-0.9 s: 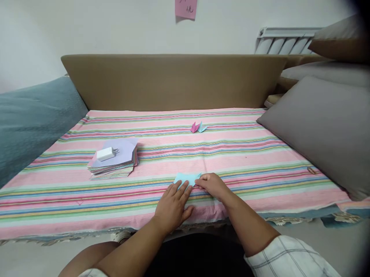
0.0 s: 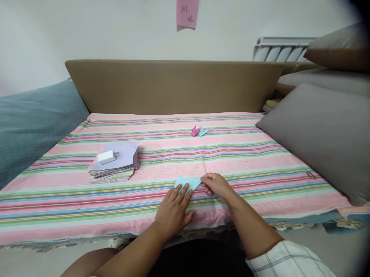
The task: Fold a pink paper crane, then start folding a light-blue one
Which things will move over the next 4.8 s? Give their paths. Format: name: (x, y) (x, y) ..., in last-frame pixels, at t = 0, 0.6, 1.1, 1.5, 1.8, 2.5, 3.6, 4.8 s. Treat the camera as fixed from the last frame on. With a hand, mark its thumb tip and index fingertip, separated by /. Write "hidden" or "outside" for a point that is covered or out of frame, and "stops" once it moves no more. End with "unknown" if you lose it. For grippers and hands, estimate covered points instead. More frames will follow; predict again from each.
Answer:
right hand: (201, 179)/(203, 183) (194, 179)/(196, 183) (193, 179)/(198, 185) (194, 179)/(197, 184) (194, 179)/(198, 184) (201, 175)/(202, 177) (200, 179)/(205, 184) (194, 209)/(185, 190)

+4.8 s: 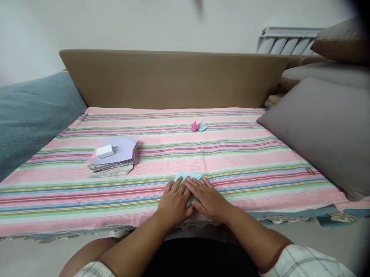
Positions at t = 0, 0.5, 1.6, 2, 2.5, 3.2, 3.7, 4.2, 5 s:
right hand: (193, 203)/(185, 185) (194, 202)/(193, 179) (190, 188)/(188, 171) (192, 183)/(191, 166) (201, 179)/(194, 174) (203, 183)/(199, 178) (207, 178)/(204, 176) (191, 204)/(185, 181) (201, 184)/(204, 168)

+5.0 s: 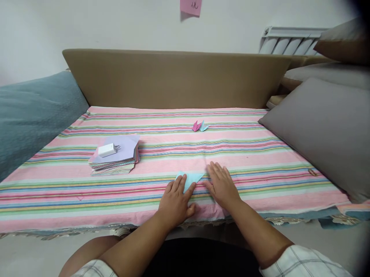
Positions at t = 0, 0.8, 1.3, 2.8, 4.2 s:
left hand: (196, 205)/(196, 183) (190, 206)/(190, 188) (183, 184)/(184, 176) (190, 200)/(191, 187) (191, 202)/(193, 185)
right hand: (202, 184)/(205, 168) (192, 199)/(192, 184) (190, 199)/(191, 185) (192, 201)/(191, 186) (190, 203)/(188, 184)

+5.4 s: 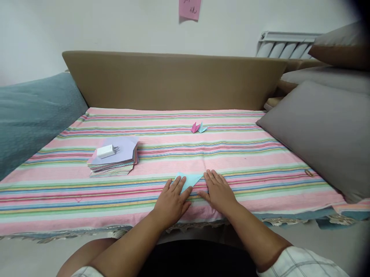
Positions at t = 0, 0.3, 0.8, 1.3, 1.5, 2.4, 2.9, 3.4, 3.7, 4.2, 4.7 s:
light-blue folded paper: (189, 180) (187, 182) (184, 181) (182, 184) (182, 184) (181, 185) (184, 181) (187, 181) stops
left hand: (191, 203)/(192, 188) (191, 203)/(192, 187) (190, 205)/(190, 189) (182, 211)/(180, 191) (179, 210)/(176, 190) (183, 201)/(178, 182) (187, 206)/(187, 191) (189, 206)/(190, 189) stops
right hand: (198, 190)/(204, 173) (191, 195)/(191, 173) (185, 192)/(184, 172) (190, 187)/(182, 174) (190, 187)/(182, 174) (189, 188)/(180, 181) (190, 186)/(185, 171) (199, 182)/(195, 164) (199, 180)/(196, 166) (197, 176)/(197, 167) (201, 175)/(198, 171)

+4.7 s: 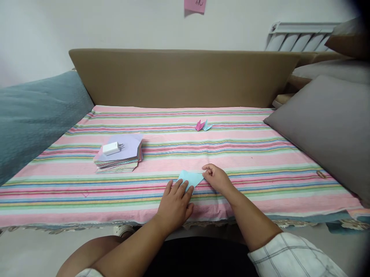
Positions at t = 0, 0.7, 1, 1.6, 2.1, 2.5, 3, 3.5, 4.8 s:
right hand: (205, 173)/(202, 169) (196, 187)/(186, 176) (199, 186)/(192, 174) (198, 203)/(193, 181) (202, 194)/(201, 175) (203, 190)/(206, 172) (184, 202)/(183, 177) (184, 206)/(184, 175) (186, 200)/(188, 176)

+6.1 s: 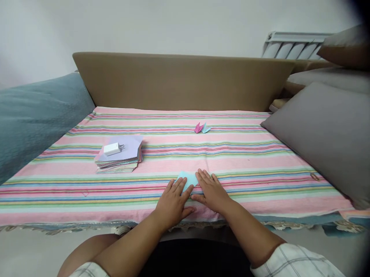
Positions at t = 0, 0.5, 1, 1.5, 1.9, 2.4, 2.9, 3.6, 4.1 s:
left hand: (194, 210)/(194, 187) (195, 209)/(194, 187) (194, 209)/(194, 187) (194, 209)/(194, 187) (194, 209)/(194, 187) (195, 209)/(195, 187) (195, 208)/(193, 186) (186, 209)/(180, 187) (184, 196)/(183, 183)
right hand: (191, 195)/(196, 173) (197, 180)/(199, 171) (204, 174)/(202, 173) (212, 173)/(205, 169) (204, 170)/(204, 167) (204, 172)/(201, 169) (192, 206)/(188, 180) unknown

